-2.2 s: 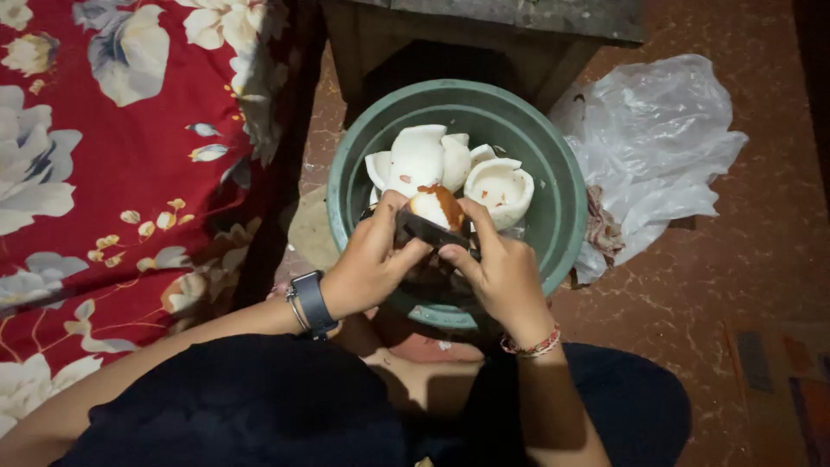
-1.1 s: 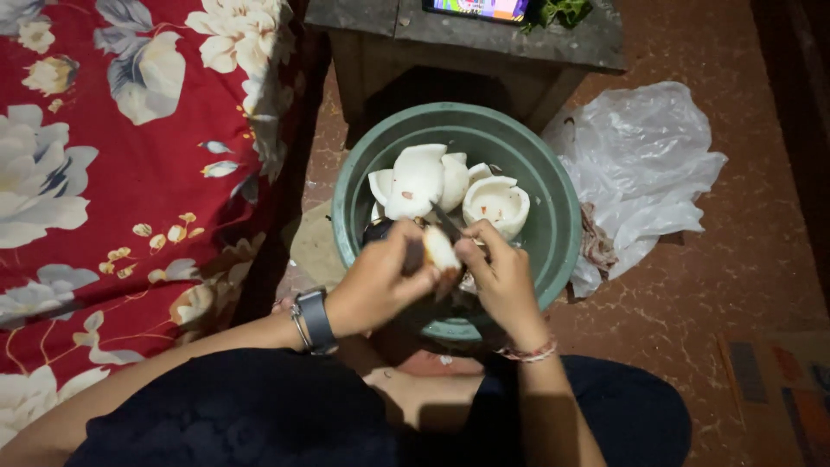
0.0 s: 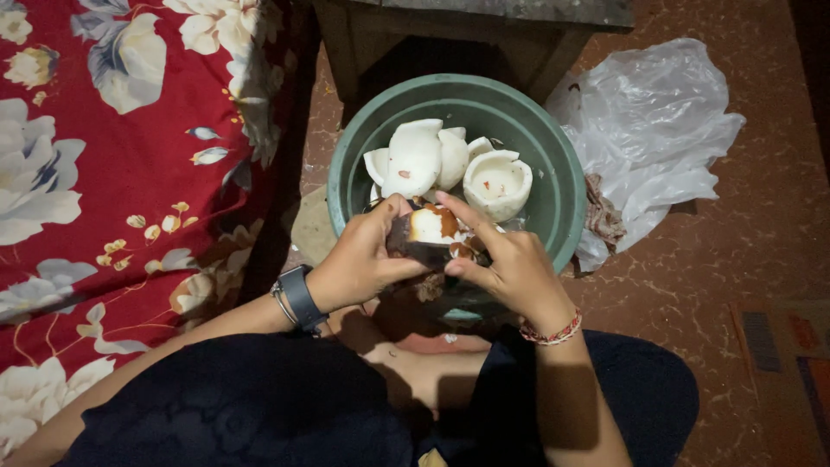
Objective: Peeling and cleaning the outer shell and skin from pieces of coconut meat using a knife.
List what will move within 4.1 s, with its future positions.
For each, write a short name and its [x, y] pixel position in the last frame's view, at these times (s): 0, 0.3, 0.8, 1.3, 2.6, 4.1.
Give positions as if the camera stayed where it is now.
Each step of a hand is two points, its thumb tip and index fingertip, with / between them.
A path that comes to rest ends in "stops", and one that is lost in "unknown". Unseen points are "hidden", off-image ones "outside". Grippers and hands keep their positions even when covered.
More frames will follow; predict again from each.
partly peeled coconut piece: [425, 231] [424, 232] [429, 231] [441, 267] [422, 238] [431, 272]
small dark-bladed knife: [438, 256] [433, 251] [435, 248] [445, 228] [450, 255] [465, 219]
left hand: [429, 263]/[415, 230] [440, 291]/[419, 229] [443, 283]/[417, 228] [451, 310]/[429, 260] [439, 273]/[442, 232] [437, 311]/[444, 264]
right hand: [443, 268]/[447, 193] [435, 262]/[441, 199] [436, 259]/[444, 192] [444, 238]/[451, 218] [452, 260]/[454, 227] [478, 234]/[484, 204]

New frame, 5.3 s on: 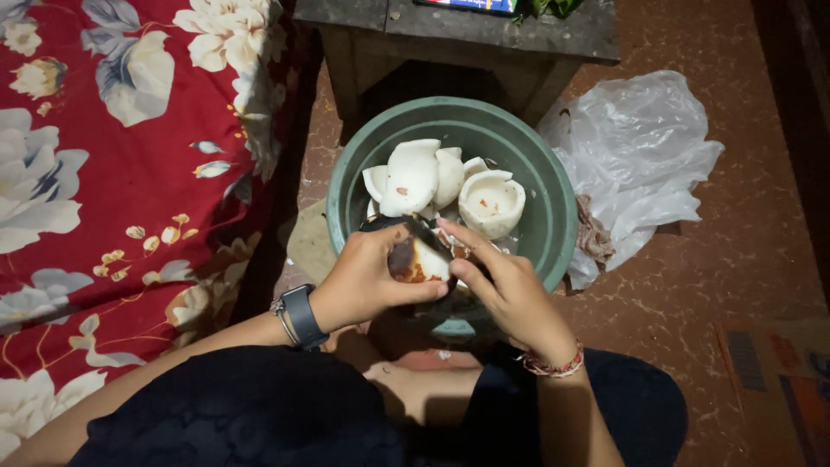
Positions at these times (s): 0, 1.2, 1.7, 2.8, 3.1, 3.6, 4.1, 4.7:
partly peeled coconut piece: [419, 259] [430, 229] [425, 221] [429, 212] [423, 204] [438, 217] [432, 212] [425, 203]
small dark-bladed knife: [434, 241] [506, 237] [436, 252] [473, 241] [433, 239] [474, 205] [445, 231] [436, 240]
left hand: [440, 289]/[413, 264] [407, 224]/[423, 221] [401, 221]/[429, 221] [426, 238]/[439, 212] [420, 239]/[431, 212] [436, 255]/[439, 219] [426, 255]/[430, 225] [416, 243]/[428, 202]
right hand: [453, 265]/[446, 221] [488, 225]/[495, 197] [445, 268]/[465, 205] [468, 236]/[474, 197] [438, 251]/[465, 197] [480, 208]/[481, 207] [448, 243]/[471, 192] [450, 253]/[475, 190]

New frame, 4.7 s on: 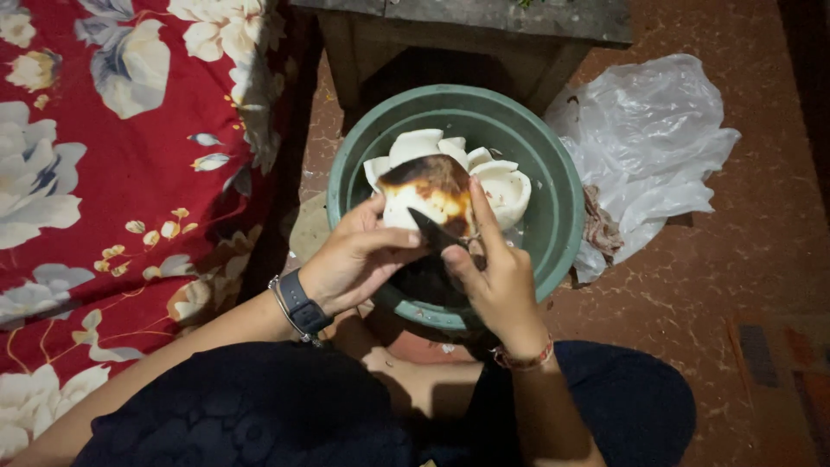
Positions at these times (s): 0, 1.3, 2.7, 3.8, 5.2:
partly peeled coconut piece: [427, 197] [423, 196] [439, 228] [419, 243] [430, 239]
small dark-bladed knife: [438, 235] [436, 233] [508, 212] [442, 247] [440, 249]
left hand: [417, 238]/[429, 195] [419, 239]/[433, 211] [424, 265]/[446, 235] [422, 267]/[441, 238] [429, 280]/[447, 246]
right hand: [452, 249]/[479, 182] [439, 249]/[480, 182] [511, 225]/[514, 190] [442, 259]/[459, 208] [439, 265]/[462, 202]

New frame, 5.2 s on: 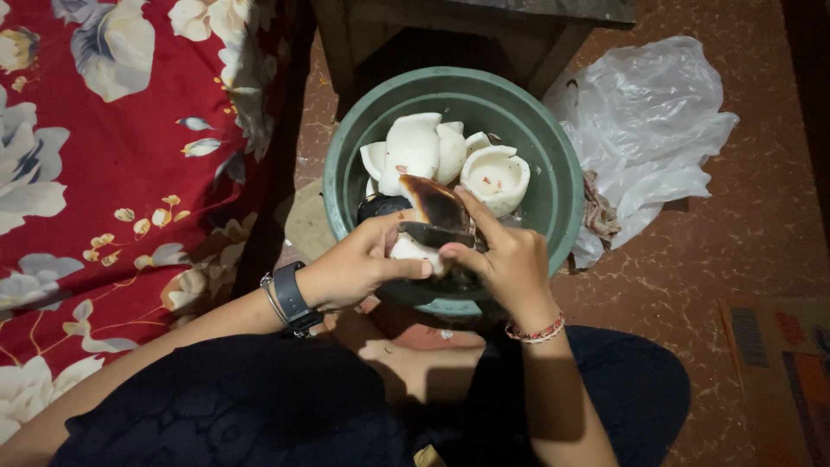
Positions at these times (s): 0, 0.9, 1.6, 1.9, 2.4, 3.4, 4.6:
small dark-bladed knife: [440, 236] [464, 209] [436, 237] [431, 230] [435, 234] [443, 177] [469, 218]
left hand: [429, 267]/[446, 233] [440, 279]/[458, 240] [423, 253]/[437, 216] [430, 258]/[439, 228] [431, 254]/[436, 227] [433, 273]/[441, 244] [438, 260]/[442, 220]
right hand: [438, 252]/[461, 188] [468, 212]/[473, 196] [435, 251]/[456, 190] [432, 241]/[455, 204] [440, 241]/[456, 197] [454, 194]/[456, 207] [476, 202]/[463, 182]

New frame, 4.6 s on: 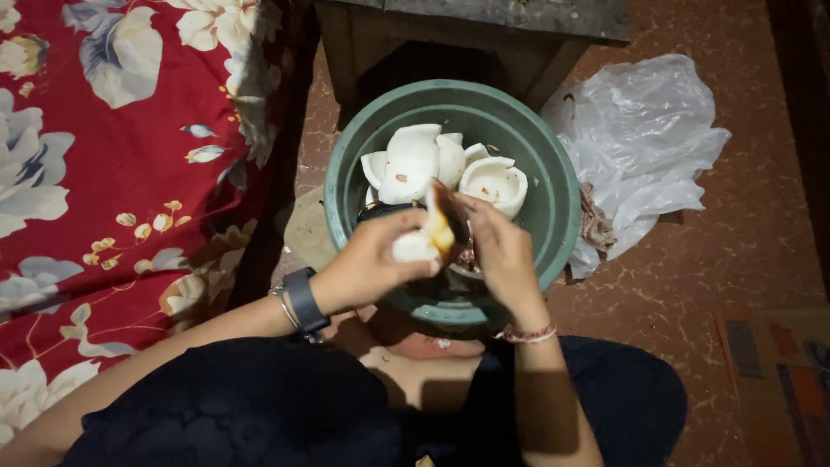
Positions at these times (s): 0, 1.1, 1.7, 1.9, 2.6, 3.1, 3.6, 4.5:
partly peeled coconut piece: [433, 231] [421, 259] [414, 243] [411, 255] [421, 237] [426, 243] [430, 251] [430, 278]
small dark-bladed knife: [467, 227] [452, 255] [434, 226] [439, 244] [441, 253] [462, 243] [451, 262] [457, 275]
left hand: [436, 269]/[440, 228] [427, 282]/[437, 257] [426, 273]/[425, 247] [424, 286]/[427, 259] [421, 271]/[435, 241] [427, 279]/[436, 255] [425, 288]/[439, 262] [422, 306]/[441, 278]
right hand: [474, 211]/[462, 192] [452, 258]/[456, 218] [438, 235]/[449, 224] [441, 249]/[451, 228] [444, 263]/[461, 201] [460, 251]/[466, 197] [460, 268]/[467, 201] [462, 293]/[462, 211]

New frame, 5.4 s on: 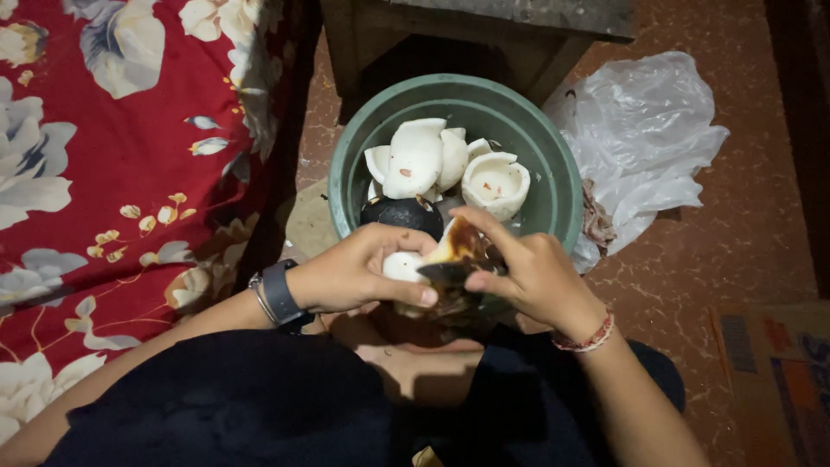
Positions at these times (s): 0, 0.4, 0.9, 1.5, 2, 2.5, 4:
partly peeled coconut piece: [438, 265] [440, 272] [439, 275] [439, 276] [439, 289] [437, 241] [432, 213]
small dark-bladed knife: [450, 272] [445, 266] [461, 256] [444, 255] [451, 265] [472, 186] hidden
left hand: [431, 299]/[440, 276] [434, 304]/[453, 269] [433, 314]/[446, 288] [432, 312]/[454, 279] [429, 324]/[460, 286] [434, 277]/[444, 249] [433, 257]/[439, 214]
right hand: [462, 284]/[459, 209] [455, 279]/[469, 216] [475, 267]/[463, 216] [454, 269]/[470, 219] [469, 279]/[468, 238] [490, 200]/[487, 195] [475, 172]/[467, 178]

